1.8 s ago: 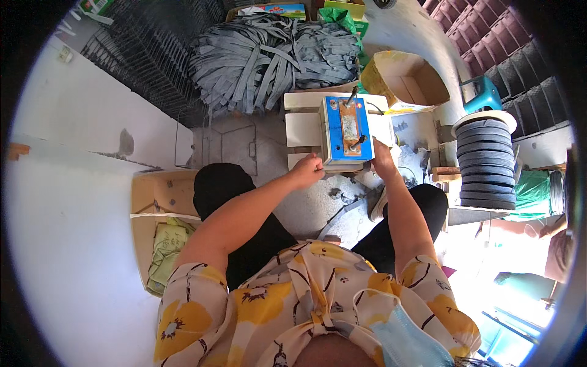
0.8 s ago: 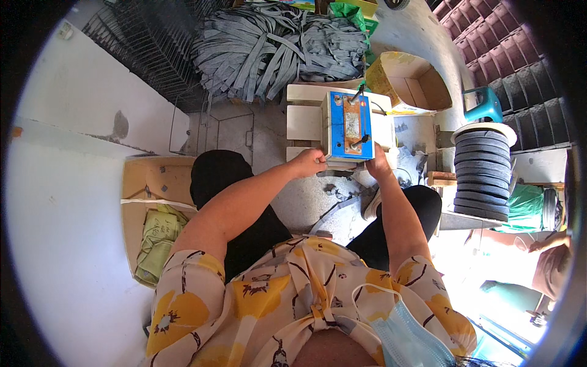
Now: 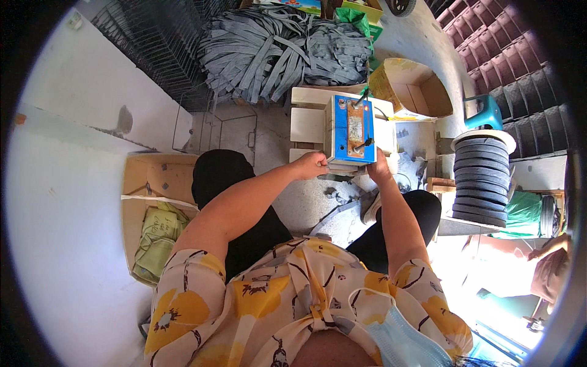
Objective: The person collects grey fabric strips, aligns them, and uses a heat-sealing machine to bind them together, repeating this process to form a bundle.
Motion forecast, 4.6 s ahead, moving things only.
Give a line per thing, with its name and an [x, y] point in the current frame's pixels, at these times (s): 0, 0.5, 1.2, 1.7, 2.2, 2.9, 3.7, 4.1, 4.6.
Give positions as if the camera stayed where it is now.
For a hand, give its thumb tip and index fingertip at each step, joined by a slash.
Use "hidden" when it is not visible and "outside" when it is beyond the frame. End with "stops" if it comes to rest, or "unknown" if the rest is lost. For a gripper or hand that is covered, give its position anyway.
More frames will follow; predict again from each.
grey fabric strip: [347, 168] [349, 168] [346, 170] [347, 170] [343, 172] [260, 167] [230, 122] [232, 111] [252, 110]
left hand: [328, 172]/[323, 169] [330, 172]/[325, 169] [327, 173]/[321, 170] [325, 171]/[319, 170] [318, 172]/[316, 170] [161, 114]/[163, 117] [144, 116]/[144, 121] [143, 114]/[144, 117] [135, 121]/[137, 125]
right hand: [366, 154]/[363, 145] [369, 151]/[369, 143] [365, 154]/[362, 148] [369, 153]/[364, 144] [375, 156]/[371, 150] [371, 186]/[369, 177] [362, 169]/[375, 138] [357, 146]/[370, 121] [342, 131]/[360, 112]

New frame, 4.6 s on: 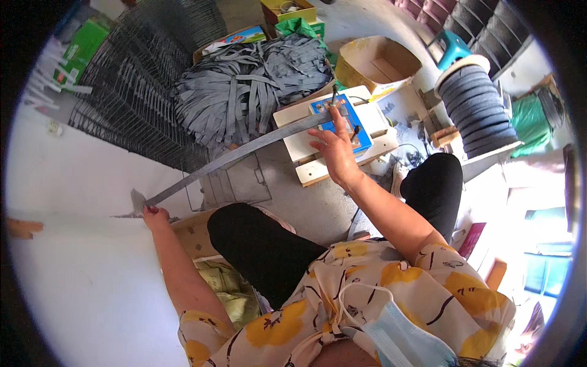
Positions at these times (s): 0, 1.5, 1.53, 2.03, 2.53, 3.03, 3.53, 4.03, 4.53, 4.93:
blue heat-sealing machine: [347, 127] [347, 127] [347, 127] [347, 127] [347, 127] [347, 127] [336, 126] stops
grey fabric strip: [240, 152] [238, 185] [246, 187] [323, 189] [372, 192] [361, 183] [355, 187] stops
left hand: [142, 205]/[147, 209] [137, 206]/[143, 213] [139, 206]/[145, 213] [183, 212]/[184, 209] [310, 213]/[310, 209] [316, 159]/[313, 155] [326, 157]/[322, 147] stops
right hand: [323, 134]/[331, 109] [325, 162]/[320, 133] [333, 167]/[325, 141] [414, 168]/[407, 160] [420, 155]/[410, 152] [366, 128]/[359, 129] [358, 135]/[351, 135] stops

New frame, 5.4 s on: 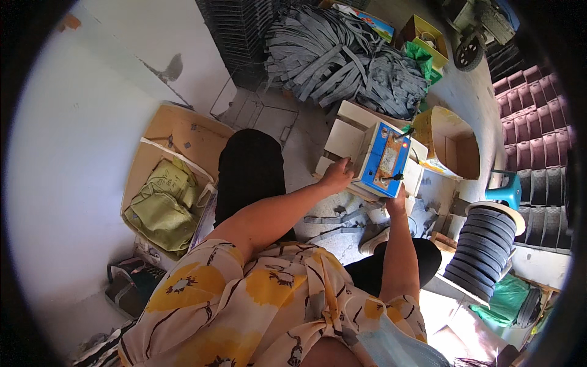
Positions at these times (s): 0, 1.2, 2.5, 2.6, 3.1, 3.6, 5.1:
grey fabric strip: [347, 217] [363, 220] [361, 218] [362, 218] [373, 221] [374, 209] [400, 226]
metal wire frame: [260, 112] [260, 117] [204, 19] outside outside [353, 9] hidden
left hand: [349, 168]/[346, 155] [267, 87]/[266, 90] [272, 58]/[248, 45] [265, 41]/[241, 37] outside [355, 39]/[356, 44] [282, 91]/[273, 101]
right hand: [393, 179]/[386, 173] [418, 210]/[417, 201] [434, 216]/[430, 204] [431, 214]/[427, 203] [427, 214]/[425, 201] [418, 206]/[417, 193] [452, 234]/[452, 218]

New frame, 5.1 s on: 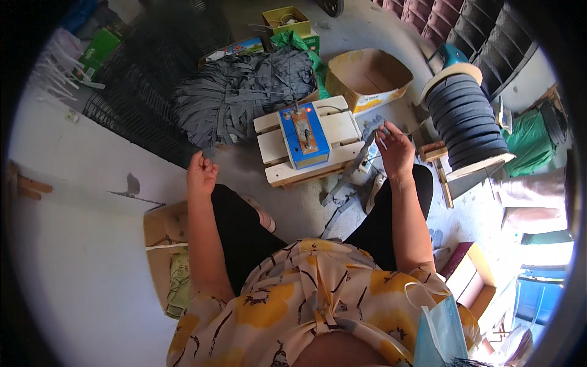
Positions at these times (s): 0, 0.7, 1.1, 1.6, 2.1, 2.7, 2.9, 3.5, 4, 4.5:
grey fabric strip: [353, 167] [362, 97] [405, 85] [384, 122] [346, 183] [196, 229] [192, 249] [200, 258] stops
white fabric strap: [167, 246] [167, 246] [167, 246] [167, 246] [167, 246] [167, 246] [167, 246] [167, 246] [179, 254] [166, 268]
left hand: [199, 151]/[199, 162] [209, 140]/[211, 139] [206, 139]/[207, 139] [192, 145]/[196, 142] [340, 260]/[349, 222] [170, 299]/[173, 296] [173, 316]/[176, 313] [198, 317]/[198, 315] [202, 325]/[199, 323] [205, 269]/[201, 263]
right hand: [397, 132]/[386, 122] [417, 45]/[392, 31] [481, 63]/[461, 40] [524, 163]/[517, 140] [381, 215]/[330, 122] [232, 150]/[222, 125] [190, 181]/[185, 158] [197, 230]/[197, 221] [228, 254]/[220, 247] [228, 270]/[236, 265]

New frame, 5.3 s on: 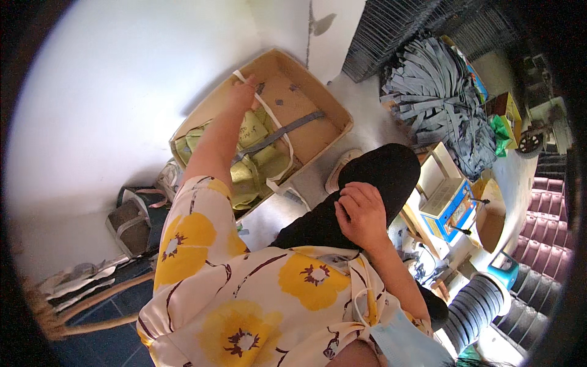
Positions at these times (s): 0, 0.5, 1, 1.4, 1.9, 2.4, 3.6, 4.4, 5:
left hand: [248, 94]/[250, 90] [232, 91]/[234, 89] [263, 78]/[274, 67] [350, 141]/[365, 134] [321, 145]/[333, 137] [363, 186]/[371, 183] [438, 318]/[438, 321] [437, 315]/[438, 319] [433, 319]/[436, 321]
right hand: [342, 204]/[346, 201] [341, 206]/[344, 203] [331, 211]/[337, 207] [330, 212]/[334, 206] [361, 235]/[359, 228] [407, 288]/[410, 281] [446, 326]/[451, 320] [423, 337]/[421, 340] [427, 340]/[425, 340]

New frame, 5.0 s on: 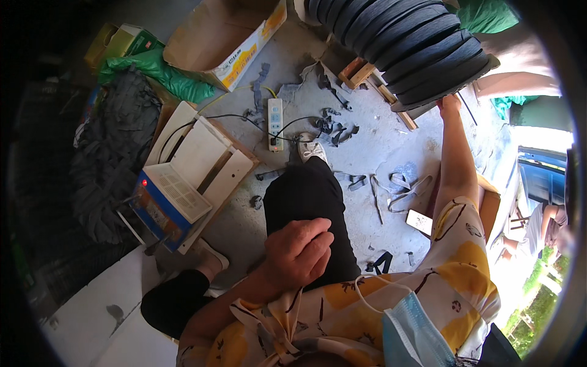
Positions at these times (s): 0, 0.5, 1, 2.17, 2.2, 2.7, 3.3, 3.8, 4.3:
grey webbing end: hidden hidden hidden hidden hidden hidden outside [316, 22] [311, 51]
left hand: [323, 239]/[330, 234] [331, 244]/[336, 236] [333, 247]/[338, 239] [389, 112]/[384, 102] [397, 97]/[392, 90] [331, 105]/[329, 102] [326, 109]/[326, 107] [327, 97]/[312, 93] [311, 71]/[315, 68]
right hand: [440, 86]/[441, 86] [449, 74]/[446, 79] [447, 73]/[446, 76] [404, 106]/[399, 113] [405, 94]/[399, 101] outside outside [325, 29]/[325, 31] [325, 80]/[320, 79]

